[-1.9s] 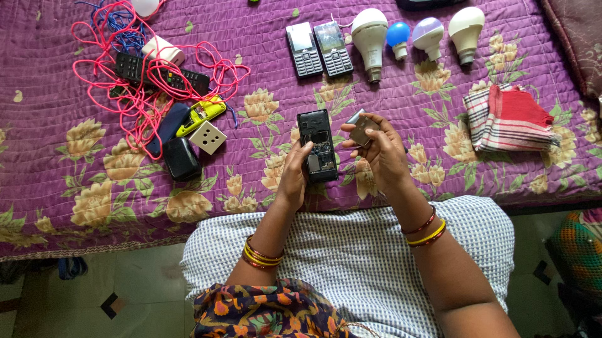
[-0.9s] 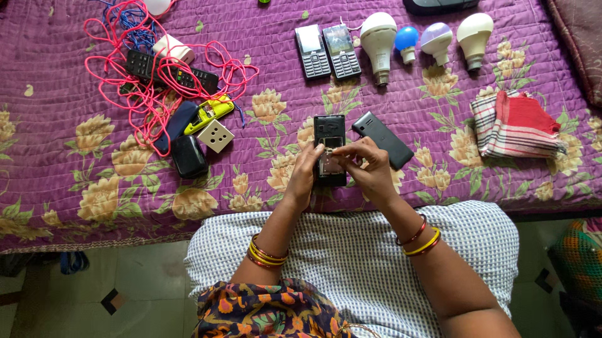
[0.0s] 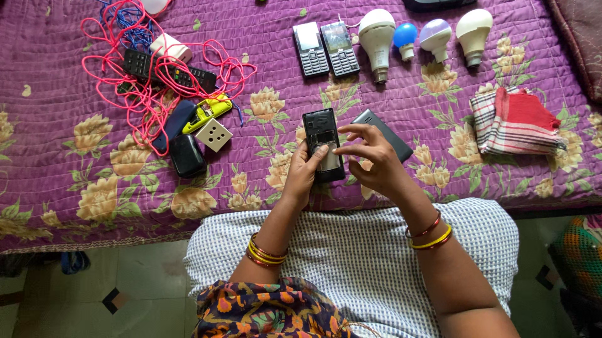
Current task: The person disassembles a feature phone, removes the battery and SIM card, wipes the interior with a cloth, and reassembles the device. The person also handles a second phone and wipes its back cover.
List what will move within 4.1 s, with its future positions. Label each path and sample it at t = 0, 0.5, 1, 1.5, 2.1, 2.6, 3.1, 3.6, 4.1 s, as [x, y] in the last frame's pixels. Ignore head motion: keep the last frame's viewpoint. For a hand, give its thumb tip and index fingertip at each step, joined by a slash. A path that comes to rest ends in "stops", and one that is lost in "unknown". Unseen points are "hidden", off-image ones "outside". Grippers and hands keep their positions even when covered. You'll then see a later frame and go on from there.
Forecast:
black feature phone body: [324, 146] [329, 151] [331, 156] [334, 153] [334, 149] stops
small silver metal plate: [328, 158] [329, 164] [330, 165] [345, 141] [336, 147] [336, 148] [334, 151] stops
left hand: [324, 146]/[327, 140] [325, 148]/[333, 146] [325, 150]/[335, 152] [319, 143]/[334, 148] [320, 144]/[333, 144] stops
right hand: [346, 162]/[335, 153] [341, 175]/[334, 159] [339, 178]/[337, 161] [351, 144]/[350, 140] [344, 147]/[344, 133] [350, 146]/[346, 135] [347, 149]/[344, 139] [343, 149]/[342, 138] [345, 149]/[342, 131]

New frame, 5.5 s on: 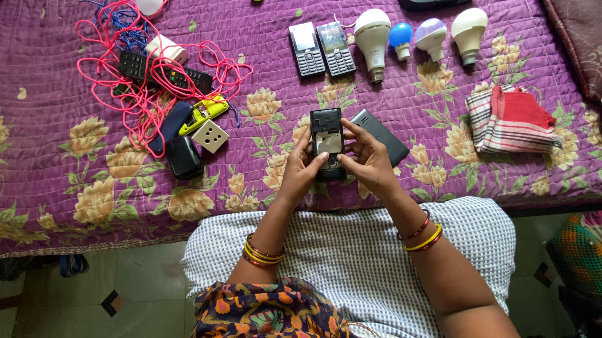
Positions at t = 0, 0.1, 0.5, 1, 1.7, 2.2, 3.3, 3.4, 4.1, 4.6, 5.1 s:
left hand: [326, 155]/[312, 125] [325, 154]/[311, 122] [324, 152]/[308, 121] [327, 155]/[312, 120] [322, 156]/[311, 123] [323, 152]/[315, 124] [326, 150]/[318, 125] [327, 150]/[318, 124] [330, 148]/[322, 133] [318, 141]/[316, 124] [321, 143]/[321, 128]
right hand: [339, 157]/[343, 119] [341, 156]/[344, 119] [337, 152]/[343, 124] [340, 155]/[342, 127] [340, 157]/[338, 133] [341, 155]/[342, 142] [352, 141]/[344, 128] [351, 141]/[344, 127] [342, 148]/[342, 135] [336, 154]/[339, 126] [339, 155]/[346, 131]

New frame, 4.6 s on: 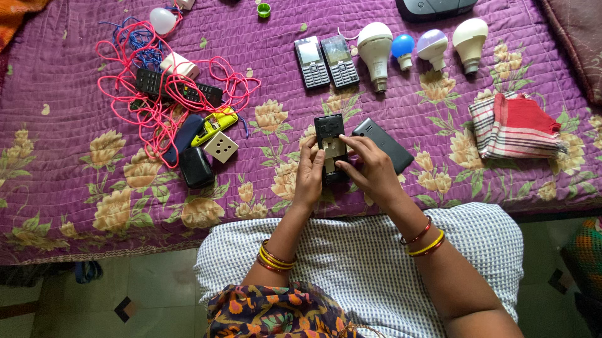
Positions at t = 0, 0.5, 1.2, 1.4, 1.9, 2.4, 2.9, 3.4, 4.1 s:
black feature phone body: [332, 148] [336, 151] [343, 153] [346, 155] [340, 152] [327, 146] [325, 141] [326, 145] [321, 146]
small silver metal plate: [334, 148] [338, 151] [341, 151] [349, 147] [356, 139] [331, 158] [330, 153] [325, 159] [319, 162]
left hand: [321, 151]/[319, 135] [324, 153]/[323, 138] [336, 159]/[332, 142] [335, 158]/[332, 141] [326, 154]/[327, 139] [315, 151]/[314, 135] [326, 158]/[311, 132] [333, 161]/[316, 131] [333, 158]/[316, 134]
right hand: [338, 163]/[340, 137] [341, 164]/[347, 141] [345, 161]/[344, 149] [359, 149]/[356, 142] [363, 141]/[360, 135] [343, 160]/[341, 147] [346, 156]/[339, 144] [341, 162]/[339, 138] [337, 168]/[332, 151]

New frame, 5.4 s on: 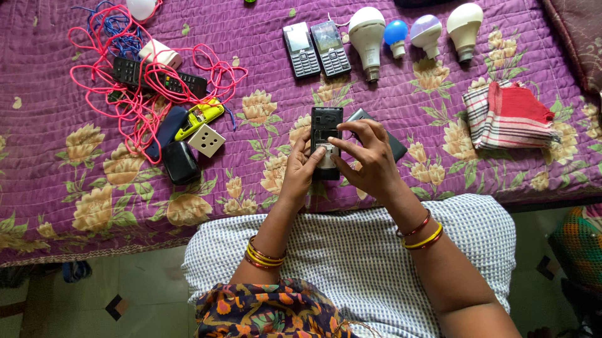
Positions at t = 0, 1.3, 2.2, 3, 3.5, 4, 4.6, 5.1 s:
black feature phone body: [326, 143] [319, 139] [321, 141] [394, 267] [394, 267] [394, 267] [394, 267] [364, 160]
small silver metal plate: [326, 157] [318, 149] [318, 153] [334, 186] [395, 276] [395, 276] [395, 270] [428, 213]
black phone back cover: [378, 136] [350, 133] [361, 129] [376, 138] stops
left hand: [320, 148]/[318, 129] [319, 148]/[312, 126] [308, 144]/[312, 129] [322, 165]/[304, 134] [349, 305]/[341, 305] [369, 294]/[365, 305] [320, 187]/[303, 159] [323, 153]/[312, 132]
right hand: [335, 156]/[332, 141] [346, 145]/[353, 123] [347, 137]/[357, 118] [328, 146]/[332, 138] [399, 147]/[402, 141] [368, 143]/[367, 129] [346, 157]/[347, 144] [338, 158]/[342, 143]

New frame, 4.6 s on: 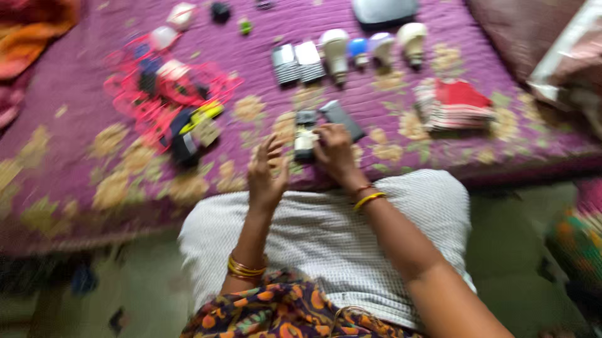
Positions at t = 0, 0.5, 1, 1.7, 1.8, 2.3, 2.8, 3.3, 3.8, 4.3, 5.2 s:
black feature phone body: [305, 136] [308, 114] [306, 118] [281, 116] [283, 118] [281, 117] [278, 119] [283, 124] [281, 127] [280, 124] [281, 122]
small silver metal plate: [306, 141] [317, 109] [320, 108] [284, 115] [285, 115] [280, 115] [279, 124] [284, 130] [282, 136] [282, 132] [282, 130]
black phone back cover: [342, 121] [342, 121] [342, 121] [342, 121] [342, 121] [342, 121] [342, 121] [342, 121] [342, 121] [330, 116] [367, 95]
left hand: [286, 156]/[272, 129] [295, 140]/[286, 122] [294, 145]/[289, 129] [287, 143]/[274, 123] [288, 142]/[275, 124] [278, 136]/[271, 122] [276, 137]/[269, 123] [284, 139]/[274, 122] [281, 137]/[272, 123] [265, 130]/[269, 121] [264, 128]/[271, 118]
right hand: [313, 143]/[314, 132] [306, 142]/[309, 130] [307, 140]/[309, 131] [305, 136]/[304, 130] [305, 135]/[305, 130] [291, 145]/[292, 127] [293, 145]/[295, 135] [307, 131]/[306, 122] [305, 133]/[303, 127] [330, 138]/[342, 115] [383, 103]/[365, 88]

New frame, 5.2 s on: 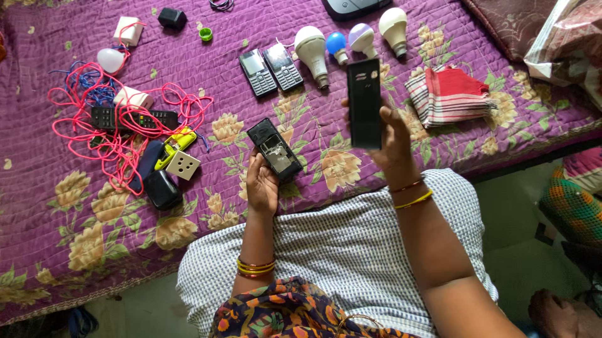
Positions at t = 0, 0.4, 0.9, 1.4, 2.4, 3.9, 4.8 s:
black feature phone body: [275, 149] [286, 157] [280, 158] stops
black phone back cover: [364, 104] [373, 117] [373, 117] [365, 124] [372, 117] [373, 113] [335, 134]
red and white striped cloth: [450, 96] [449, 96] [441, 90] [413, 101] [420, 101] [455, 100] [434, 123]
left hand: [259, 156]/[263, 142] [279, 162]/[277, 146] [323, 164]/[306, 135] [374, 140]/[350, 100] [376, 138]/[353, 100] [377, 130]/[353, 107] [312, 165]/[298, 142]
right hand: [384, 109]/[359, 94] [414, 110]/[431, 85] [431, 97]/[440, 96] [365, 111]/[366, 108] [385, 121]/[379, 121] [502, 80]/[485, 73] [326, 139]/[327, 125]

